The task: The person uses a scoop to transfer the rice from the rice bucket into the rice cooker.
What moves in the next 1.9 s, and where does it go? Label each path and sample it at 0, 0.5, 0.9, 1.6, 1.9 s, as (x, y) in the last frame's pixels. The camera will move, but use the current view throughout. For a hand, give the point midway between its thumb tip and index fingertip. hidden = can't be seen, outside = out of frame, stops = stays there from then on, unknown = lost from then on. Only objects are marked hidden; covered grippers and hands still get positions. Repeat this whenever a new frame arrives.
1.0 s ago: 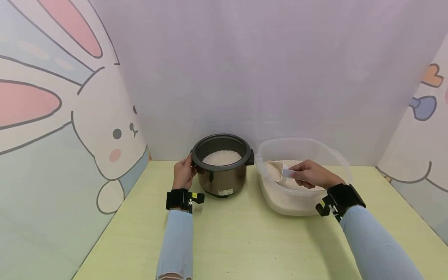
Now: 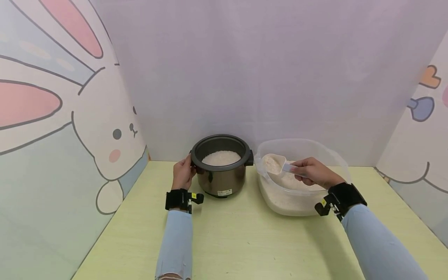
white plastic rice scoop: (278, 165) (280, 157) (284, 147) (259, 130) (249, 130)
right hand: (291, 169) (294, 162) (296, 155) (272, 140) (261, 141)

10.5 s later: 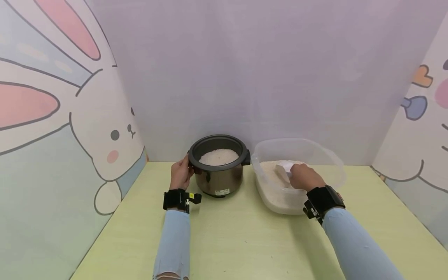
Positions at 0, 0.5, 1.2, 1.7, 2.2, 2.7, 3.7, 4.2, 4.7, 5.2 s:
white plastic rice scoop: (285, 170) (283, 173) (280, 174) (279, 175) (276, 175) (273, 174) (272, 168) (272, 166) (275, 161) (283, 153)
right hand: (295, 179) (294, 178) (291, 181) (290, 180) (288, 181) (283, 179) (284, 171) (285, 169) (289, 163) (297, 157)

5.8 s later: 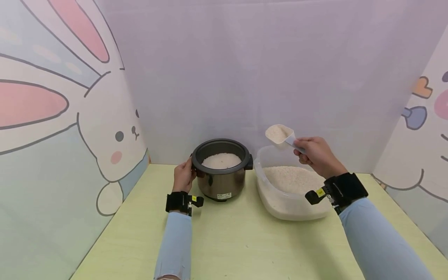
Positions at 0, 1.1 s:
white plastic rice scoop: (282, 136) (253, 130)
right hand: (295, 143) (263, 139)

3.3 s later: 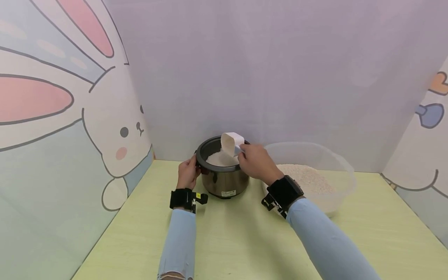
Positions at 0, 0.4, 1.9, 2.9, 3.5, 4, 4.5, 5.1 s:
white plastic rice scoop: hidden (227, 140) (233, 133) (221, 138) (222, 142) (222, 142) (241, 132) (282, 135)

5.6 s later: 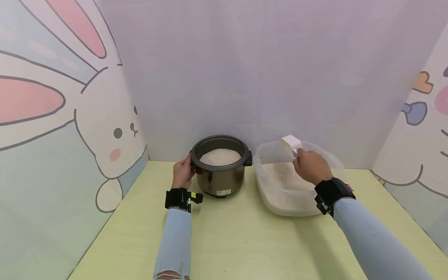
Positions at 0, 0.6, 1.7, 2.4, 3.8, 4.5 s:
white plastic rice scoop: (292, 145) (303, 157) (303, 172) (303, 174) (288, 178) (281, 173)
right hand: (300, 160) (312, 168) (315, 178) (314, 181) (299, 181) (297, 175)

